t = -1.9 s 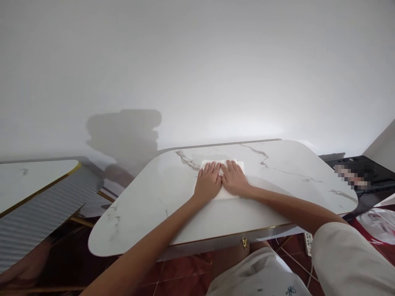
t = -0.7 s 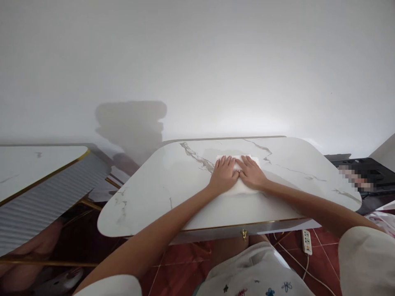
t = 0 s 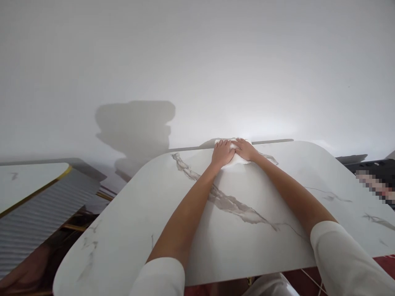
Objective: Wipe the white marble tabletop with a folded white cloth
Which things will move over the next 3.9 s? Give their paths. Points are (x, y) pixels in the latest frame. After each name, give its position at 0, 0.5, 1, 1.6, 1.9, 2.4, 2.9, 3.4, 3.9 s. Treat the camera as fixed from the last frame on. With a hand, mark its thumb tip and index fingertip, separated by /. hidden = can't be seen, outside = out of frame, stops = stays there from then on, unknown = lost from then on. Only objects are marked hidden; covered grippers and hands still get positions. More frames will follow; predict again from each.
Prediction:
folded white cloth: (234, 152) (241, 151) (243, 154) (246, 186) (248, 213) (273, 227) (261, 170) (252, 150) (261, 148)
left hand: (232, 149)/(233, 143) (241, 146)/(242, 141) (241, 150)/(242, 143) (245, 181)/(244, 168) (244, 207)/(243, 188) (269, 222)/(266, 199) (258, 167)/(257, 158) (251, 146)/(251, 142) (262, 142)/(260, 140)
right hand: (236, 148)/(231, 142) (244, 146)/(240, 140) (245, 150)/(240, 143) (250, 180)/(244, 168) (250, 207)/(245, 188) (275, 221)/(265, 199) (263, 166)/(256, 156) (255, 146)/(249, 140) (265, 142)/(258, 139)

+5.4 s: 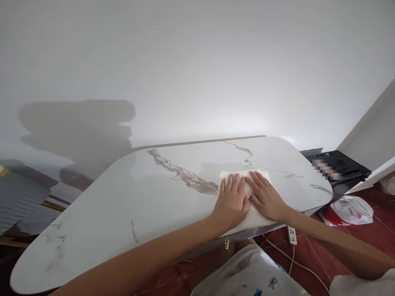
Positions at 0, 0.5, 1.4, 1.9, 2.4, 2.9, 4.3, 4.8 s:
folded white cloth: (248, 199) (258, 193) (241, 144) (247, 143) (254, 157) (264, 178) (262, 155) (248, 144)
left hand: (243, 194)/(243, 178) (256, 190)/(255, 174) (240, 142)/(242, 138) (246, 141)/(247, 136) (254, 154)/(252, 145) (264, 176)/(261, 163) (262, 152)/(260, 146) (248, 140)/(248, 137)
right hand: (250, 193)/(243, 177) (261, 189)/(254, 174) (243, 142)/(240, 137) (249, 140)/(244, 136) (256, 152)/(252, 145) (266, 174)/(260, 162) (262, 151)/(258, 145) (250, 141)/(245, 136)

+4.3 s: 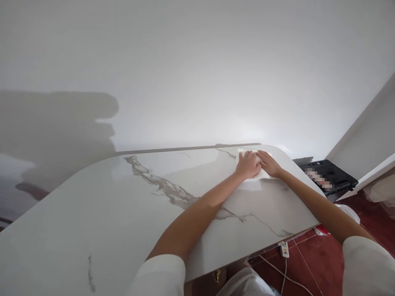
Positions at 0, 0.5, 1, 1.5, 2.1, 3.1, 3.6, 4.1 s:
folded white cloth: (257, 164) (243, 152) (253, 150) (258, 161) (273, 196) (284, 185) (264, 161) (251, 152)
left hand: (258, 162)/(256, 155) (244, 149)/(244, 145) (255, 147)/(253, 143) (259, 158)/(258, 151) (275, 195)/(273, 180) (287, 186)/(283, 172) (265, 158)/(264, 152) (253, 148)/(252, 145)
right hand: (258, 160)/(253, 154) (245, 149)/(240, 143) (254, 146)/(250, 142) (260, 156)/(254, 150) (277, 193)/(270, 177) (286, 182)/(279, 170) (266, 157)/(260, 151) (254, 148)/(249, 144)

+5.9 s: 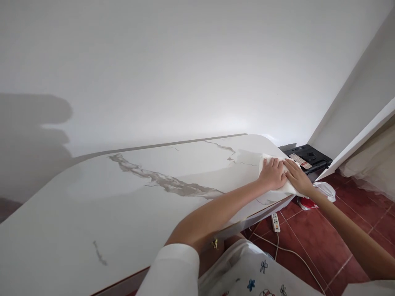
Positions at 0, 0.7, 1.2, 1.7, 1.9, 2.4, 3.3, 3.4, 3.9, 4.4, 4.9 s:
folded white cloth: (282, 176) (181, 218) (14, 276) (42, 208) (68, 187) (102, 166) (110, 188) (104, 197) (42, 274) (111, 244) (128, 176)
left hand: (285, 172)/(282, 164) (176, 214)/(181, 185) (2, 286)/(19, 235) unknown
right hand: (285, 172)/(280, 161) (180, 216)/(185, 191) outside/(22, 238) (35, 204)/(44, 190) (60, 184)/(68, 173) (97, 162)/(101, 155) (101, 184)/(114, 168) (93, 195)/(108, 175) (30, 278)/(56, 232) (108, 243)/(111, 214) (124, 175)/(126, 164)

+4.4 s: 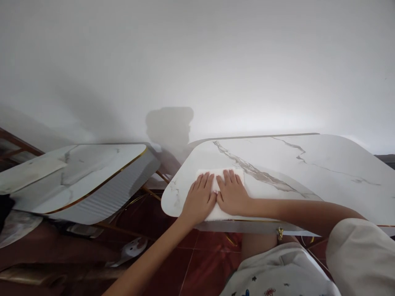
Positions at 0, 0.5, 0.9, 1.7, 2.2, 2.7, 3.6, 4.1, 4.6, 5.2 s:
folded white cloth: (217, 193) (221, 155) (221, 145) (236, 144) (233, 160) (221, 187) (248, 165) (245, 145) (244, 141) (257, 144)
left hand: (213, 191)/(215, 173) (217, 154)/(218, 146) (216, 144)/(219, 138) (232, 144)/(233, 137) (228, 158)/(229, 149) (216, 186)/(218, 171) (243, 164)/(244, 154) (241, 145)/(242, 138) (241, 140)/(243, 135) (253, 142)/(255, 135)
right hand: (217, 192)/(217, 175) (221, 153)/(221, 147) (221, 143)/(221, 138) (235, 143)/(237, 137) (232, 158)/(233, 149) (220, 186)/(222, 171) (249, 164)/(246, 155) (245, 144)/(244, 138) (246, 140)/(244, 135) (258, 142)/(257, 135)

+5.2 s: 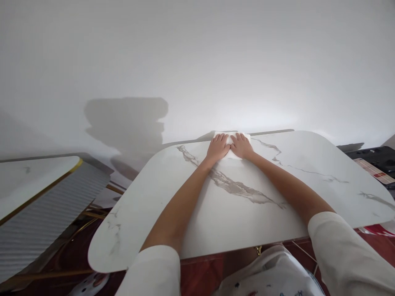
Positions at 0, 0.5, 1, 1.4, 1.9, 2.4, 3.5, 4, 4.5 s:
folded white cloth: (231, 146) (231, 165) (225, 209) (242, 216) (238, 173) (229, 146) (241, 145) (243, 163) (246, 203)
left hand: (227, 144)/(228, 136) (226, 164)/(227, 153) (218, 206)/(218, 186) (234, 215)/(232, 192) (233, 172)/(233, 159) (225, 145)/(226, 137) (238, 145)/(238, 137) (240, 163)/(239, 151) (243, 199)/(239, 180)
right hand: (232, 144)/(231, 136) (231, 165)/(231, 154) (224, 208)/(223, 188) (240, 217)/(236, 194) (239, 172)/(235, 159) (230, 144)/(227, 137) (243, 144)/(240, 136) (244, 162)/(242, 151) (248, 200)/(243, 181)

